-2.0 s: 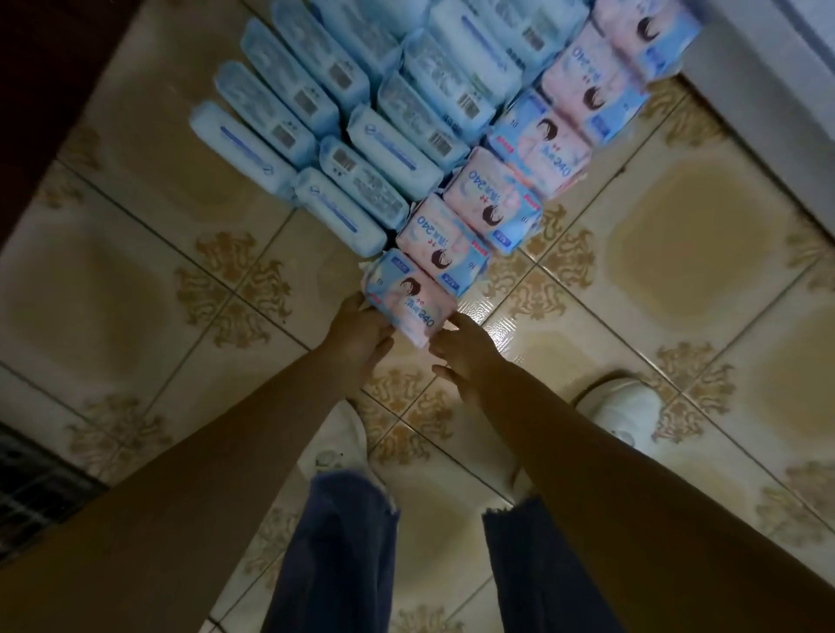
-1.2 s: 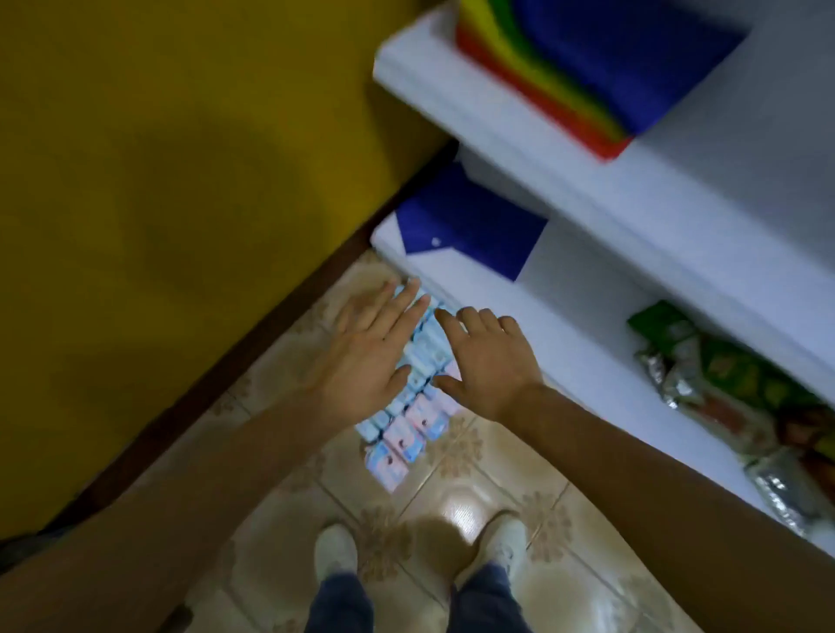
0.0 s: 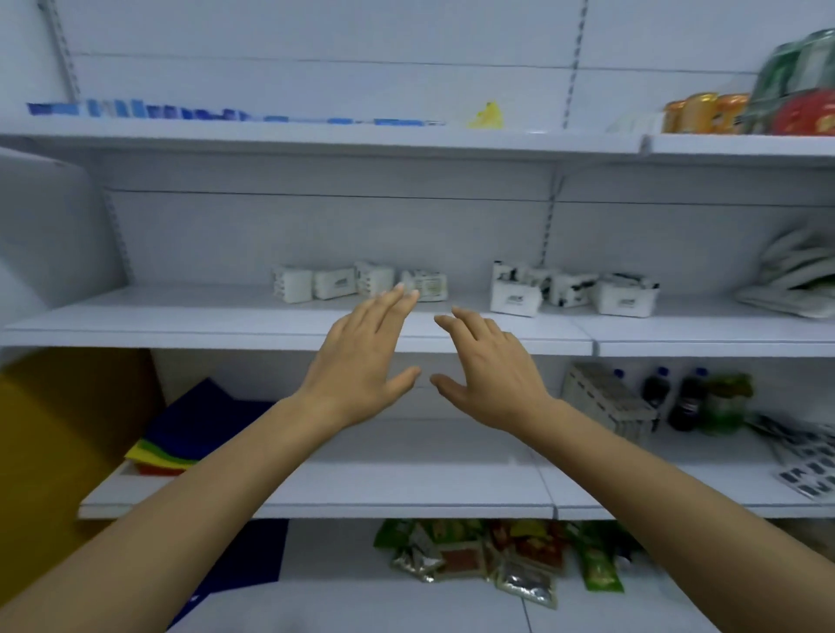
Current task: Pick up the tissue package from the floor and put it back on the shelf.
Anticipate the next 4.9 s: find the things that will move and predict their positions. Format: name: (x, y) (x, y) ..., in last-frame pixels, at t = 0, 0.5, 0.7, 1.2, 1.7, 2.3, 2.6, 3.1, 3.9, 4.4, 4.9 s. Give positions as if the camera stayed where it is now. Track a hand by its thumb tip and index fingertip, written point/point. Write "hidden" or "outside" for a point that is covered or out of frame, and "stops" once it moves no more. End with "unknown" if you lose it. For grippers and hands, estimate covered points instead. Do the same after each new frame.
white tissue pack with ink print: (515, 298) (515, 298) (515, 298) (515, 298) (519, 294) (516, 296) (518, 297) (518, 292) (373, 431) (213, 490) (247, 592)
left hand: (422, 364)/(416, 283) (537, 371)/(535, 303) (534, 358)/(528, 305) (525, 305)/(517, 273) (519, 307)/(504, 277) (517, 286)/(499, 291) (526, 300)/(502, 291) (520, 298)/(485, 280) (386, 421)/(343, 428) (223, 484)/(199, 483) (242, 591)/(217, 610)
right hand: (430, 373)/(438, 313) (562, 374)/(577, 328) (564, 358)/(575, 320) (544, 318)/(554, 295) (516, 303)/(527, 282) (533, 278)/(528, 287) (526, 291)/(528, 289) (518, 290)/(526, 283) (407, 439)/(372, 391) (218, 514)/(215, 462) (244, 606)/(257, 575)

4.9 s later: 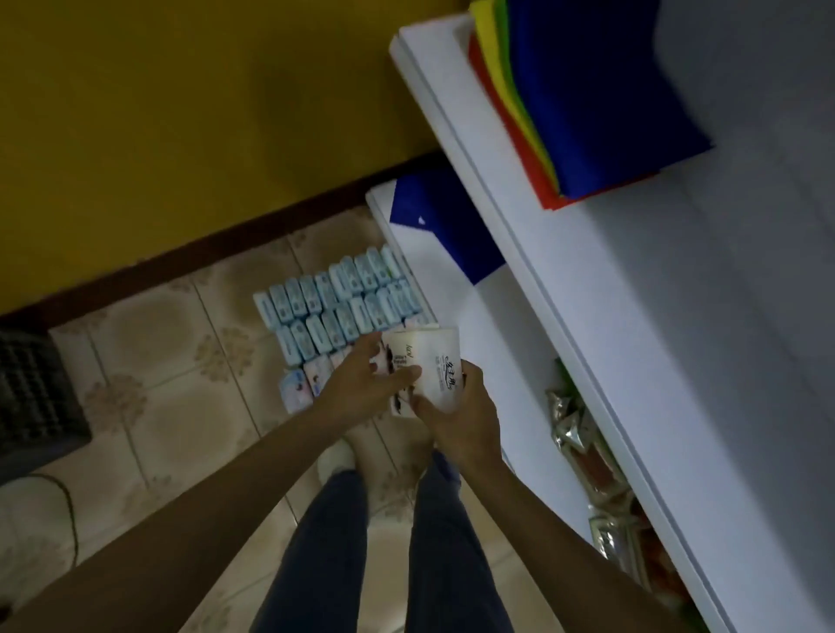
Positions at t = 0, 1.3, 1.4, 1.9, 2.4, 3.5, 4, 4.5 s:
left hand: (419, 366)/(392, 335) (423, 373)/(418, 365) (417, 371)/(408, 360) (410, 388)/(432, 318) outside unknown
right hand: (406, 387)/(448, 356) (429, 382)/(441, 368) (424, 382)/(438, 359) (452, 411)/(466, 354) outside unknown

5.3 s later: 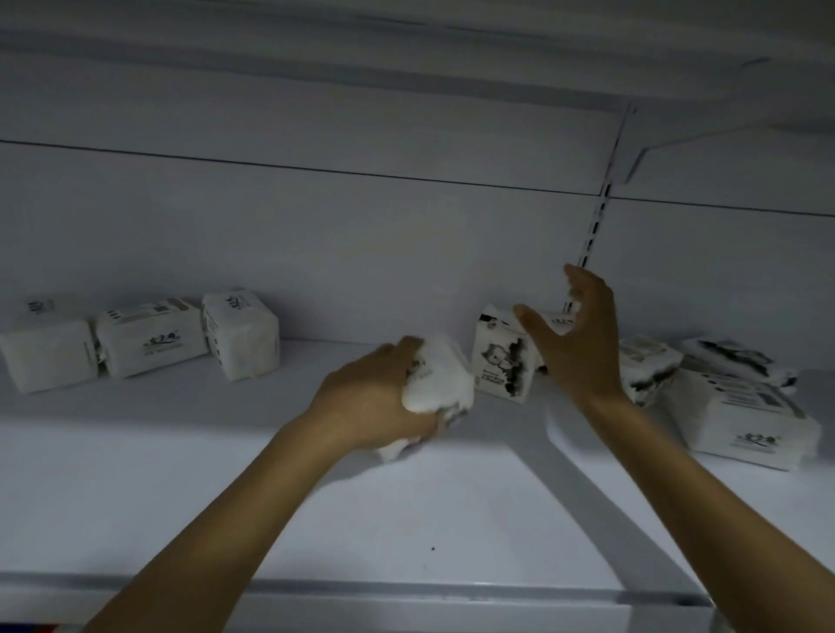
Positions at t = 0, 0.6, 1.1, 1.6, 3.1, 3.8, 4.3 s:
white tissue pack with ink print: (431, 389) (418, 403) outside outside outside outside outside
white tissue pack with ink print: (505, 354) (488, 370) (256, 503) outside outside outside outside
left hand: (455, 426)/(434, 349) (450, 442)/(394, 368) outside/(137, 591) unknown
right hand: (519, 307)/(559, 270) (478, 379)/(494, 310) (177, 553)/(212, 439) outside outside outside outside

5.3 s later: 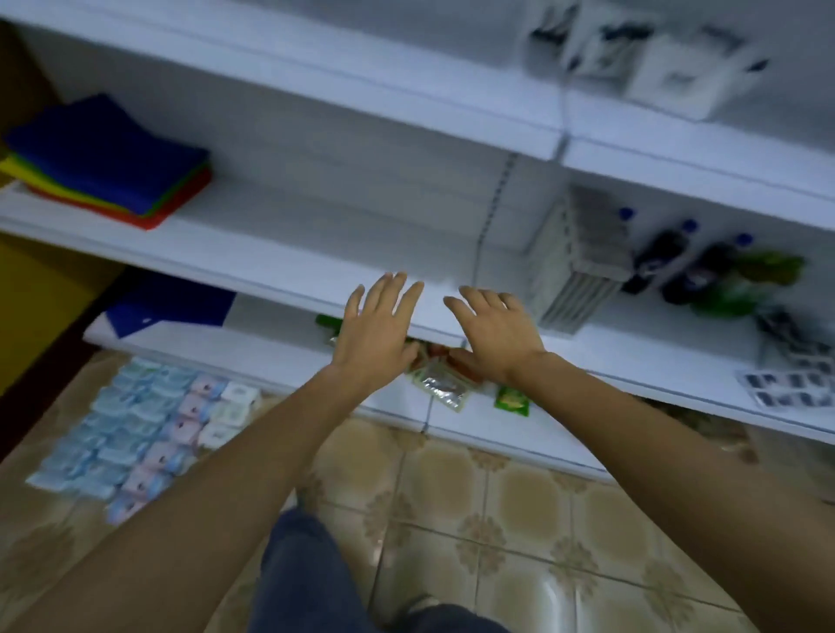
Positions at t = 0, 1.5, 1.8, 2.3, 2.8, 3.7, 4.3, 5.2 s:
white tissue pack with ink print: (681, 76) (653, 73) (644, 73) (655, 77) (659, 93) (283, 106) outside (45, 436)
white tissue pack with ink print: (737, 55) (737, 55) (737, 55) (730, 54) (758, 73) (386, 45) (108, 305) (116, 395)
left hand: (427, 333)/(423, 270) (693, 97)/(680, 84) (684, 96)/(675, 79) (680, 127)/(673, 47) (686, 124)/(668, 41) (295, 14)/(247, 67) (40, 331)/(12, 343) (42, 406)/(41, 447)
right hand: (455, 339)/(453, 288) (755, 53)/(769, 44) outside (676, 74)/(695, 39) (694, 88)/(695, 55) (368, 12)/(304, 10) (28, 311)/(77, 326) (98, 398)/(116, 385)

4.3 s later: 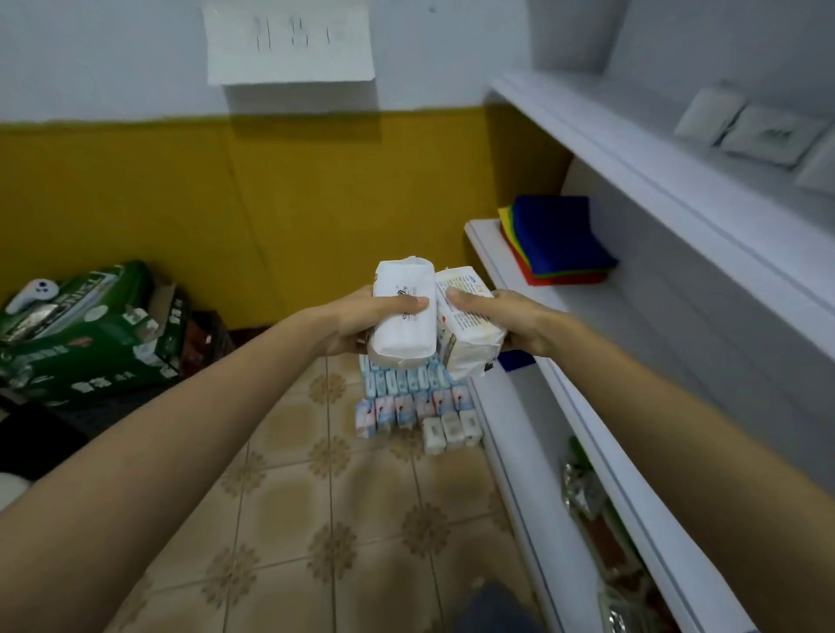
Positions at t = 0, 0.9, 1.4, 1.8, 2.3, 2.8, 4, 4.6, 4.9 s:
white tissue pack with ink print: (403, 311) (386, 342) (390, 437) (394, 445) (394, 439) stops
white tissue pack with ink print: (467, 320) (425, 359) (415, 444) (411, 433) stops
left hand: (433, 309)/(421, 302) (400, 329)/(380, 346) (399, 430)/(383, 432) (392, 442)/(377, 440) (391, 438)/(382, 435) (392, 387)/(401, 356) (551, 341)/(617, 302) outside outside
right hand: (439, 296)/(447, 315) (417, 348)/(430, 350) (410, 432)/(423, 435) (413, 428)/(418, 427) (407, 438)/(411, 429) (423, 364)/(426, 348) (549, 397)/(606, 365) outside outside

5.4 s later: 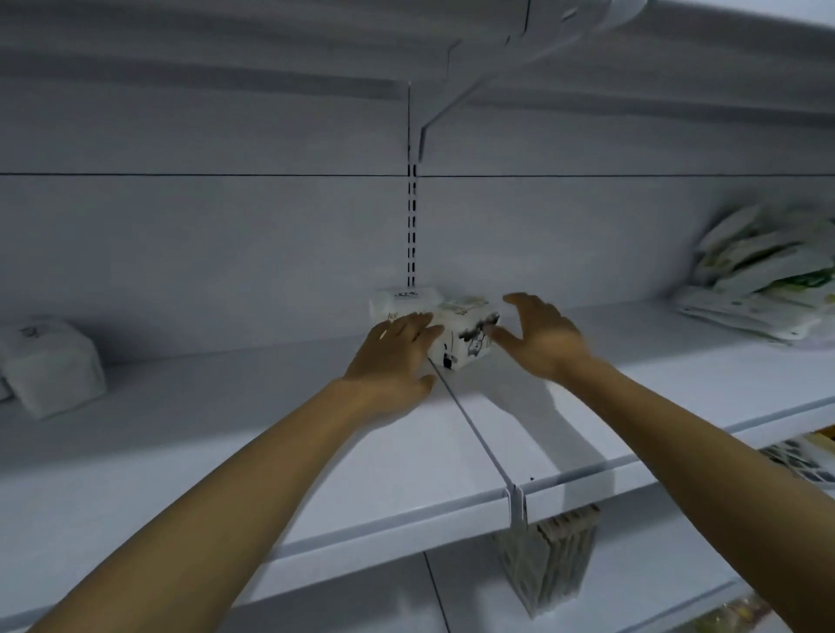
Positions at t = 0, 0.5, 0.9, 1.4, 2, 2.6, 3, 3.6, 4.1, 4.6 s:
white tissue pack with ink print: (403, 307) (408, 317) (402, 319) (367, 376) (165, 626) outside outside outside outside outside
white tissue pack with ink print: (463, 332) (459, 338) (465, 339) (463, 339) (98, 485) outside outside outside outside outside
left hand: (436, 368)/(440, 315) (413, 297)/(404, 260) (410, 338)/(387, 296) (399, 419)/(363, 356) outside/(134, 576) unknown
right hand: (489, 327)/(505, 296) (452, 308)/(459, 318) (473, 368)/(456, 299) (456, 370)/(439, 311) (112, 577)/(109, 441) outside outside outside outside outside

